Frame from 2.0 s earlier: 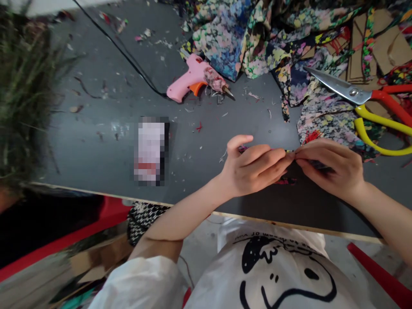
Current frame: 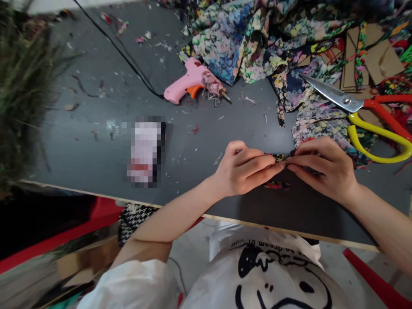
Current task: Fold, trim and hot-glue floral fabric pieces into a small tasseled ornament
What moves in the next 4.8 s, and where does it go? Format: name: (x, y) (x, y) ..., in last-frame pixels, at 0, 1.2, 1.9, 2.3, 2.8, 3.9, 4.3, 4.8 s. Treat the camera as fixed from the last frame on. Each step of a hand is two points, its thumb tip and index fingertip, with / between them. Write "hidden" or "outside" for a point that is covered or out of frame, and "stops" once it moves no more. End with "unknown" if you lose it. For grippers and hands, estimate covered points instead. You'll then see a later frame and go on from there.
floral fabric ornament with red tassel: (276, 158) (271, 159) (268, 158) stops
left hand: (276, 165)/(278, 167) (265, 159)/(264, 158) (261, 158)/(260, 158) (247, 149)/(252, 146) (253, 158)/(247, 158) (255, 154)/(247, 163) (256, 165)/(253, 164) (254, 156)/(249, 157)

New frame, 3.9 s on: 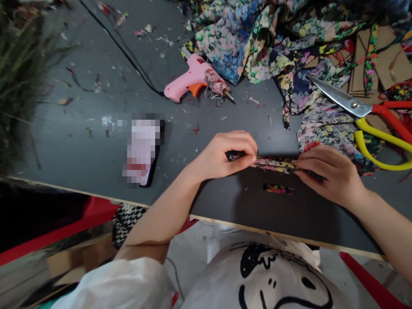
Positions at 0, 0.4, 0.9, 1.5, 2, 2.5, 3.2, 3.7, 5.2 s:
floral fabric ornament with red tassel: (269, 163) (269, 163) (270, 163) (270, 161) (269, 161) (270, 160) (270, 161) (269, 162) (278, 162)
left hand: (260, 158)/(251, 167) (261, 170)/(257, 168) (259, 160)/(254, 161) (257, 163)/(253, 160) (257, 161)/(252, 162) (258, 161)/(253, 163) (259, 162)/(251, 163) (258, 164)/(253, 165) (207, 101)/(186, 75)
right hand: (296, 170)/(293, 169) (295, 170)/(292, 168) (297, 168)/(294, 165) (300, 167)/(297, 165) (299, 173)/(300, 155) (298, 166)/(293, 166) (300, 167)/(296, 167) (300, 169)/(297, 172) (302, 167)/(308, 173)

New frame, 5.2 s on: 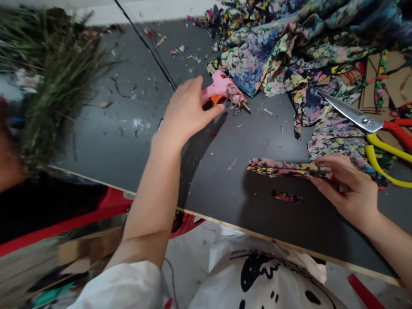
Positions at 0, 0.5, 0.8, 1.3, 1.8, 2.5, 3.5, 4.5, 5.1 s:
floral fabric ornament with red tassel: (288, 169) (293, 165) (292, 161) (286, 177) (285, 179) (284, 181) (285, 180) (286, 178) (287, 175)
pink hot glue gun: (219, 88) (175, 45) (219, 95) (240, 135) (248, 139) (249, 139) (248, 140) (246, 141) (244, 143)
left hand: (225, 110)/(209, 87) (216, 94)/(189, 79) (247, 122)/(228, 98) (260, 154)/(249, 145) (263, 153)/(250, 152) (266, 153)/(253, 151) (260, 152)/(249, 154) (259, 152)/(249, 154) (258, 151)/(244, 155)
right hand: (311, 176)/(317, 182) (312, 173)/(318, 179) (313, 170)/(316, 178) (307, 174)/(315, 184) (306, 173)/(313, 182) (305, 174)/(315, 184) (305, 174)/(316, 183) (308, 173)/(316, 182) (310, 172)/(310, 174)

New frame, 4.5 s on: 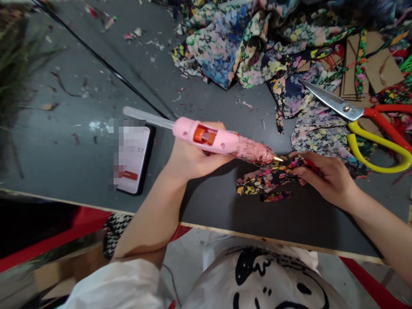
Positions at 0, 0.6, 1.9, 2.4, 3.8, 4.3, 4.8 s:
floral fabric ornament with red tassel: (270, 176) (271, 173) (282, 159) (288, 153) (296, 146) (299, 144) (302, 141)
pink hot glue gun: (220, 141) (217, 143) (214, 151) (212, 144) (210, 137) (209, 133) (206, 129)
left hand: (237, 151)/(226, 154) (236, 151)/(220, 156) (235, 151)/(223, 153) (235, 146)/(219, 150) (231, 139)/(219, 148) (229, 137)/(211, 147) (227, 133)/(211, 143)
right hand: (293, 169)/(301, 178) (294, 167)/(295, 170) (303, 168)/(299, 165) (306, 164)/(305, 166) (317, 158)/(312, 154) (317, 158)/(316, 154) (321, 154)/(321, 151)

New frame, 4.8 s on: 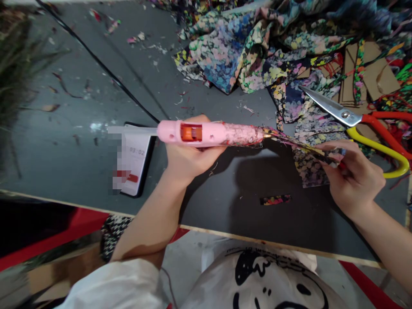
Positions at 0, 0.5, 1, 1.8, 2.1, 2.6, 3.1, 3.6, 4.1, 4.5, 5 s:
floral fabric ornament with red tassel: (301, 146) (304, 146) (306, 145) (309, 143) (312, 142) (316, 141) (319, 141) (320, 141) (312, 140) (305, 140) (281, 162)
pink hot glue gun: (208, 134) (207, 132) (209, 131) (206, 127) (205, 126) (200, 123) (199, 122) (200, 124) (204, 102) (213, 86) (205, 87)
left hand: (228, 138)/(213, 147) (229, 137)/(220, 145) (230, 136)/(219, 143) (223, 133)/(212, 135) (223, 133)/(215, 132) (220, 132)/(213, 121) (218, 131)/(210, 129) (221, 131)/(211, 133) (216, 122)/(206, 115) (218, 105)/(202, 83) (255, 158)/(247, 161)
right hand: (320, 159)/(320, 157) (321, 157)/(321, 159) (321, 156)/(323, 159) (327, 154)/(323, 154) (328, 154)/(325, 153) (329, 155)/(330, 152) (332, 154)/(332, 152) (332, 153)/(332, 146) unknown

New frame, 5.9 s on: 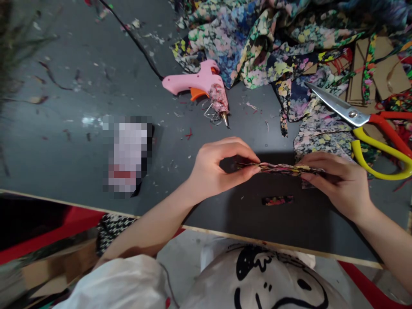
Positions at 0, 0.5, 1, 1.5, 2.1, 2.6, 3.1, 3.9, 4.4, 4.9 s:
floral fabric ornament with red tassel: (280, 169) (280, 174) (276, 174) (267, 180) stops
left hand: (259, 165)/(258, 166) (263, 170)/(263, 174) (246, 168)/(247, 153) (266, 202)/(271, 185) (275, 201)/(276, 181) (273, 198)/(273, 185) (275, 195)/(282, 175) (265, 191)/(270, 171) (264, 190)/(267, 171) (260, 186)/(262, 168)
right hand: (300, 172)/(297, 172) (296, 179)/(290, 176) (316, 174)/(312, 158) (332, 190)/(326, 172) (292, 199)/(279, 182) (295, 199)/(283, 184) (292, 194)/(284, 178) (292, 190)/(279, 172) stops

